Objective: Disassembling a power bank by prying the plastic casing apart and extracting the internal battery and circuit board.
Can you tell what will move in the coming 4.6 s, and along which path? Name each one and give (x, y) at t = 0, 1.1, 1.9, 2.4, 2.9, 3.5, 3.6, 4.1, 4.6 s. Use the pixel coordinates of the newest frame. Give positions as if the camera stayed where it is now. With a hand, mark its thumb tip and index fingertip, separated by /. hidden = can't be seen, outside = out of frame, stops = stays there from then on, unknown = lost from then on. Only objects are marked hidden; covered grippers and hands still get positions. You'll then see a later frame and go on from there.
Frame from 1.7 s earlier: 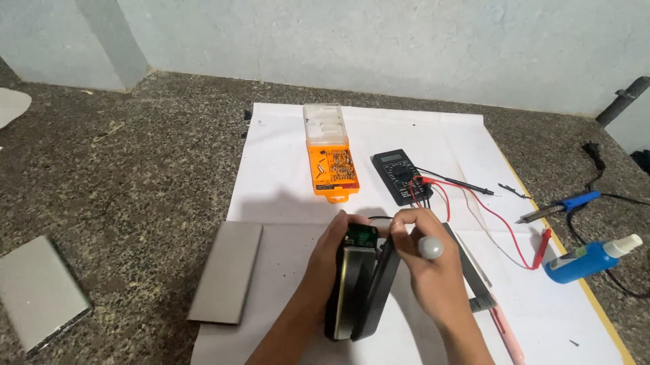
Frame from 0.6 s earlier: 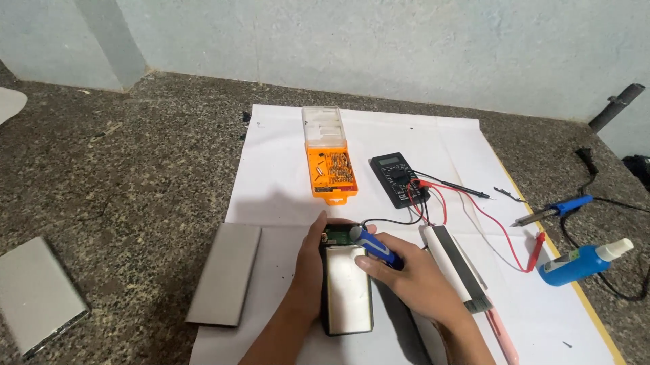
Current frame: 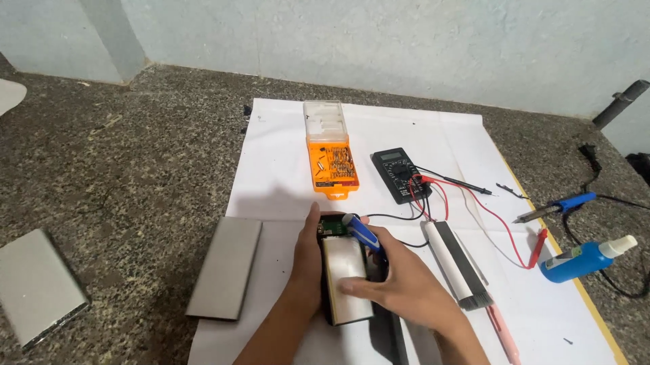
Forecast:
silver battery cell: (347, 279) (346, 278) (344, 275) (337, 267) (336, 269) (342, 275) (343, 277) (347, 310) (350, 321)
black casing half with green circuit board: (345, 271) (345, 270) (342, 268) (335, 260) (335, 262) (341, 268) (342, 269) (346, 302) (349, 313)
black plastic casing cover: (386, 314) (397, 316) (393, 328) (392, 334) (392, 334) (392, 334) (392, 334) (404, 334) (400, 335)
blue-handled screwdriver: (374, 246) (380, 252) (375, 262) (378, 265) (375, 264) (380, 277) (384, 273) (410, 265) (401, 275)
left hand: (317, 205)/(341, 220) (315, 207)/(343, 226) (309, 207)/(339, 224) (300, 208)/(349, 209) (295, 205)/(344, 207) (313, 204)/(329, 217) (329, 207)/(332, 220) (354, 247)/(341, 252) (356, 284)/(345, 258)
right hand: (340, 284)/(354, 223) (351, 256)/(362, 254) (343, 269)/(348, 251) (351, 264)/(349, 238) (343, 265)/(382, 276) (347, 278)/(368, 289) (352, 276)/(358, 278) (385, 265)/(391, 253) (385, 268)/(395, 258)

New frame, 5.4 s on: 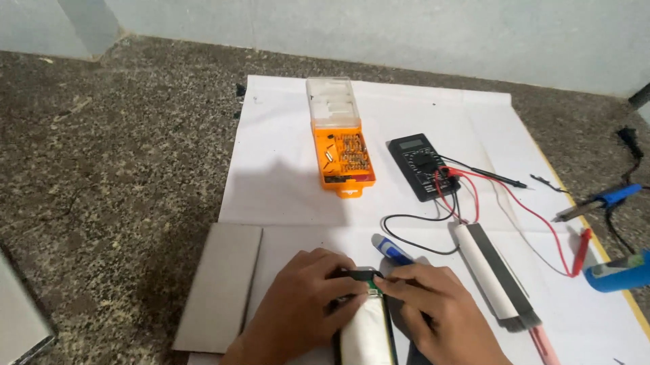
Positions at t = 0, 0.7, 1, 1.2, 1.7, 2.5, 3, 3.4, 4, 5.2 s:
silver battery cell: (367, 340) (367, 340) (367, 340) (367, 340) (367, 340) (367, 340) (367, 340) (359, 337) (362, 336) (360, 324)
left hand: (363, 295)/(363, 291) (352, 293)/(349, 299) (351, 293)/(346, 299) (351, 295)/(345, 300) (348, 292)/(343, 297) outside/(361, 288) outside/(361, 296) (339, 362)/(358, 287) (340, 361)/(360, 304) (337, 359)/(368, 306)
right hand: (402, 297)/(376, 282) (402, 301)/(373, 288) (398, 305)/(374, 289) (407, 303)/(379, 290) (402, 302)/(377, 288) outside/(385, 309) outside/(375, 280) outside/(359, 341) (377, 360)/(371, 335) outside/(373, 358)

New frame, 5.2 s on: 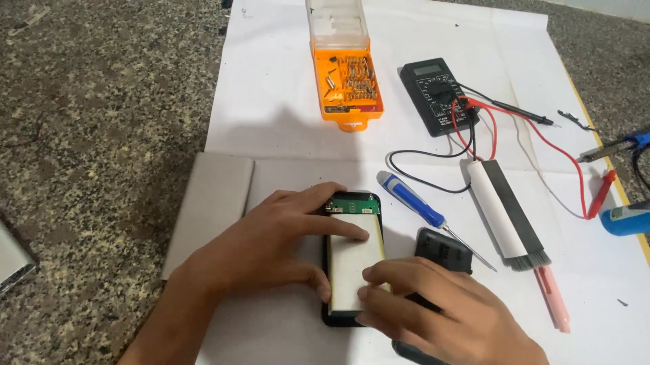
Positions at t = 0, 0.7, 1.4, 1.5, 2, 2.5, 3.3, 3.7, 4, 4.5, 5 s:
silver battery cell: (356, 262) (357, 265) (356, 266) (356, 266) (354, 265) (353, 265) (357, 246) (361, 238) (360, 233) (361, 227) (360, 221)
left hand: (329, 296)/(364, 243) (329, 278)/(358, 237) (332, 297)/(355, 239) (331, 300)/(356, 237) (327, 295)/(352, 231) (328, 283)/(351, 233) (326, 250)/(357, 223) (325, 233)/(352, 212) (321, 224)/(350, 209) (320, 228)/(348, 211) (316, 229)/(346, 206)
right hand: (371, 313)/(371, 297) (369, 341)/(344, 307) (368, 326)/(356, 288) (369, 325)/(356, 286) (366, 325)/(359, 276) (366, 326)/(359, 270) (382, 285)/(392, 259) (393, 260)/(405, 256) (396, 253)/(404, 252) (396, 256)/(411, 237) (414, 249)/(401, 230)

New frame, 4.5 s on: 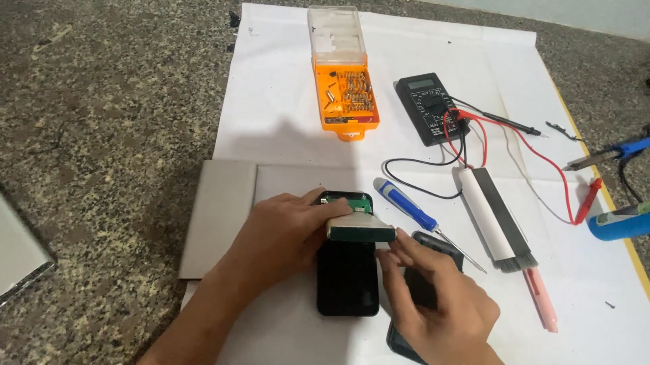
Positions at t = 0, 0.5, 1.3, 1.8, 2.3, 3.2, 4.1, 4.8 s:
silver battery cell: (360, 226) (358, 221) (357, 220) (358, 217) (355, 214) (353, 208) (373, 218) (371, 214)
left hand: (321, 228)/(347, 211) (318, 230)/(346, 208) (323, 228)/(344, 205) (330, 226)/(345, 201) (333, 223)/(347, 202) (332, 222)/(348, 201) (325, 215)/(335, 210) (327, 211)/(328, 221)
right hand: (392, 252)/(405, 234) (407, 244)/(396, 228) (394, 255)/(380, 238) (409, 268)/(397, 219) (392, 266)/(375, 222) (395, 232)/(403, 186) (380, 222)/(379, 210) (381, 215)/(371, 205)

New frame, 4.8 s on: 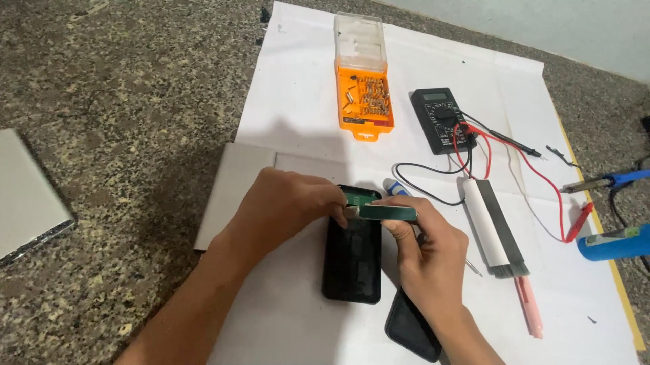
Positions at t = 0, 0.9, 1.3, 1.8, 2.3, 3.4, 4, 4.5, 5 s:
silver battery cell: (381, 213) (381, 213) (379, 214) (354, 241) (351, 242) (355, 231) (354, 229) (353, 223) (347, 236)
black casing half with green circuit board: (353, 246) (353, 246) (353, 246) (351, 240) (350, 239) (353, 231) (353, 229) (352, 223) (345, 228)
left hand: (337, 206)/(338, 215) (356, 201)/(348, 210) (360, 200)/(358, 213) (350, 223)/(291, 227) (345, 235)/(298, 239) (336, 242)/(319, 245) (337, 220)/(309, 236) (338, 210)/(311, 230) (339, 193)/(336, 174)
right hand: (391, 214)/(382, 204) (386, 210)/(376, 205) (381, 214)/(375, 205) (369, 251)/(374, 264) (373, 275)/(354, 255) (349, 270)/(342, 260) (345, 270)/(349, 250) (344, 264)/(343, 230) (365, 265)/(321, 252)

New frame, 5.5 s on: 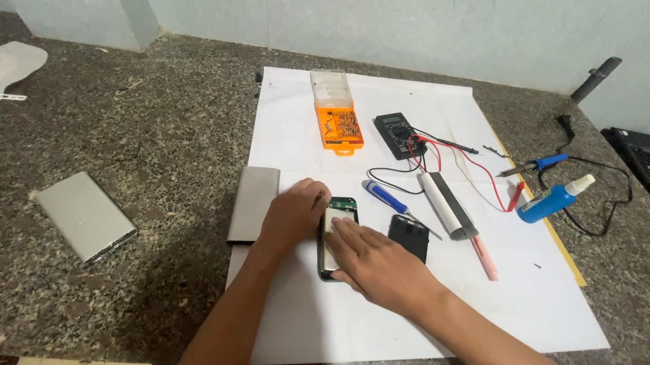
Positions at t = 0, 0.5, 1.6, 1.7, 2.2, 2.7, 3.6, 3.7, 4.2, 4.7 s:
silver battery cell: (339, 237) (340, 228) (346, 239) (346, 235) (351, 237) (348, 237) (355, 231) (365, 211) (351, 171) (358, 187)
left hand: (323, 196)/(325, 205) (323, 198)/(324, 205) (329, 201)/(327, 203) (330, 200)/(326, 203) (331, 200)/(328, 204) (332, 201)/(327, 203) (335, 187)/(336, 186) (336, 208)/(351, 185) (348, 178)/(356, 186) (356, 188)/(361, 197)
right hand: (333, 271)/(332, 236) (350, 243)/(326, 229) (353, 271)/(331, 247) (354, 271)/(334, 243) (363, 272)/(340, 248) (359, 276)/(335, 252) (365, 271)/(355, 240) (401, 235)/(377, 216) (362, 191)/(377, 129) (363, 192)/(375, 159)

